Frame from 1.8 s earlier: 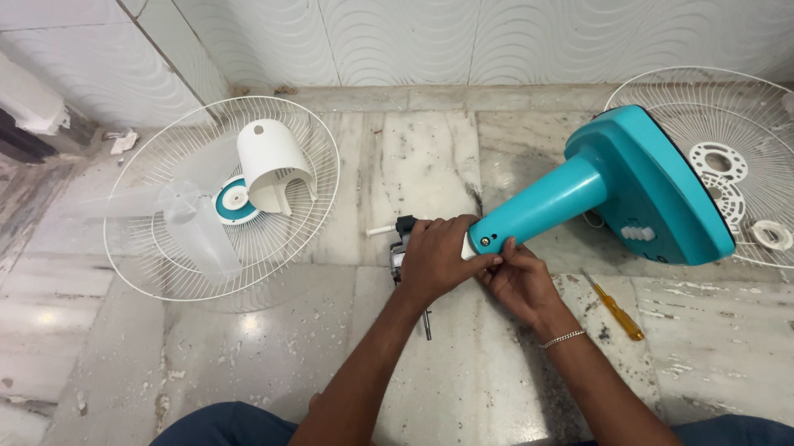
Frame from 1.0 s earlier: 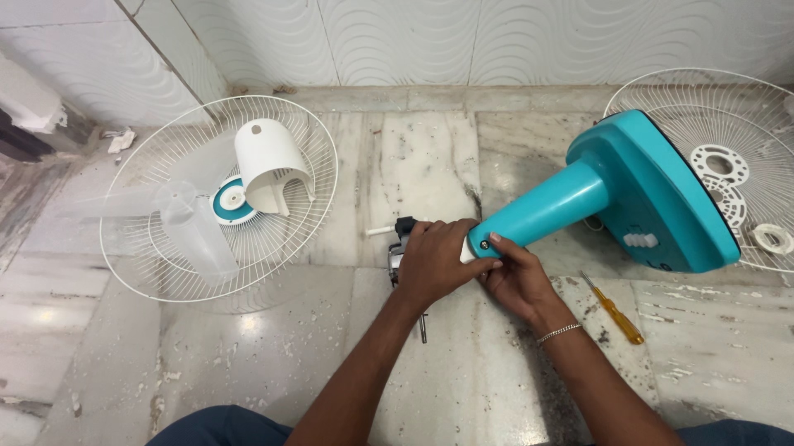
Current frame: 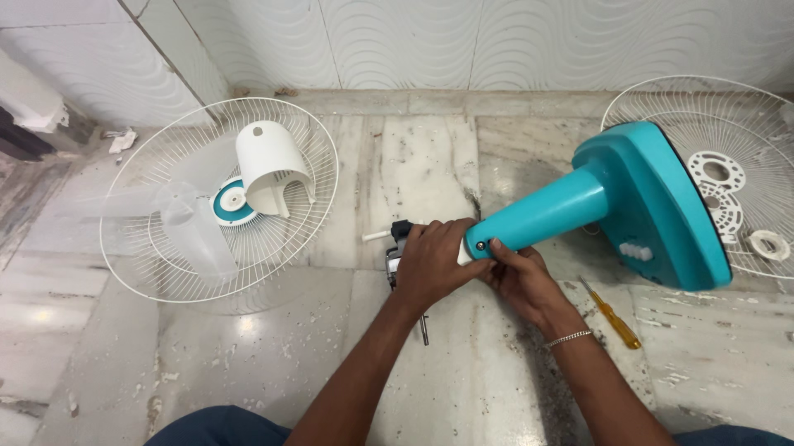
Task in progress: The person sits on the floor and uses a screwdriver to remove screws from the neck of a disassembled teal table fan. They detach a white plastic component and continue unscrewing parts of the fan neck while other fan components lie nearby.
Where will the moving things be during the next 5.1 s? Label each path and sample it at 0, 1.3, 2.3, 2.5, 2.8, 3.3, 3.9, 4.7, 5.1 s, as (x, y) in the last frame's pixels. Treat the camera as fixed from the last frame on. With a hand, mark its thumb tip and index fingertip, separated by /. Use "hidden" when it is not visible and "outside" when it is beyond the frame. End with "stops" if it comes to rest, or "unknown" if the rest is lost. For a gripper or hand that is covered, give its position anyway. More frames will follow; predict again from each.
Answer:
teal fan stand with base: (610, 201) (593, 182) (599, 188) (604, 193) (599, 192) (594, 189) (590, 178) (587, 174) (580, 170)
yellow-handled screwdriver: (613, 317) (613, 317) (613, 317) (613, 317) (613, 317) (613, 317) (613, 317) (541, 289) (511, 288)
left hand: (492, 266)/(472, 227) (486, 263)/(464, 235) (463, 271)/(454, 222) (459, 273)/(457, 222) (454, 278)/(458, 235) (452, 261)/(457, 243) (463, 273)/(464, 245) (463, 269)/(459, 245) (463, 267)/(458, 247)
right hand: (494, 240)/(487, 241) (560, 294)/(569, 290) (655, 218)/(714, 205) (658, 213)/(718, 192) (647, 210)/(715, 170) (621, 207)/(692, 139) (632, 253)/(652, 235) (539, 300)/(541, 295) (510, 297)/(510, 291)

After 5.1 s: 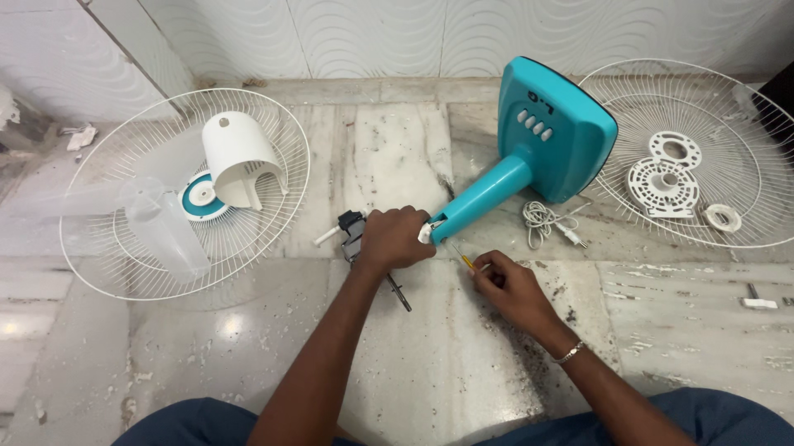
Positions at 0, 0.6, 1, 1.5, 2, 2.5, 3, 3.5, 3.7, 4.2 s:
yellow-handled screwdriver: (473, 266) (467, 262) (466, 260) (464, 257) (492, 251) (471, 240) (467, 238) (455, 242) (462, 241) (470, 236)
right hand: (473, 276)/(474, 270) (465, 271)/(469, 266) (464, 268)/(465, 266) (461, 262)/(457, 264) (478, 256)/(478, 261) (449, 242)/(447, 258) (444, 240)/(443, 252) (442, 247)/(451, 238) (450, 244)/(453, 241) (447, 241)/(445, 250)

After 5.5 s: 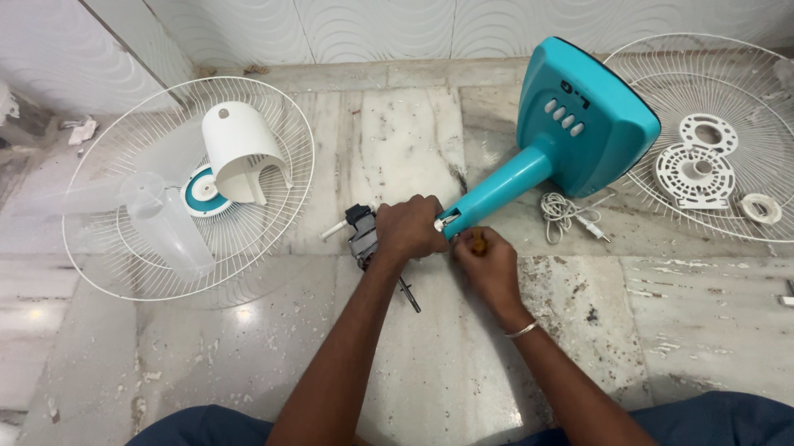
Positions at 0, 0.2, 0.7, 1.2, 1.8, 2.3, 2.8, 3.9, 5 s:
yellow-handled screwdriver: (478, 244) (473, 247) (488, 239) (473, 247) (490, 240) (480, 247) (484, 242) (485, 240) (506, 234)
right hand: (459, 243)/(463, 239) (460, 244)/(463, 240) (464, 238)/(461, 251) (458, 243)/(464, 237) (463, 239)/(456, 250) (463, 243)/(462, 242) (459, 243)/(459, 244) (465, 236)/(453, 247) (475, 237)/(479, 242)

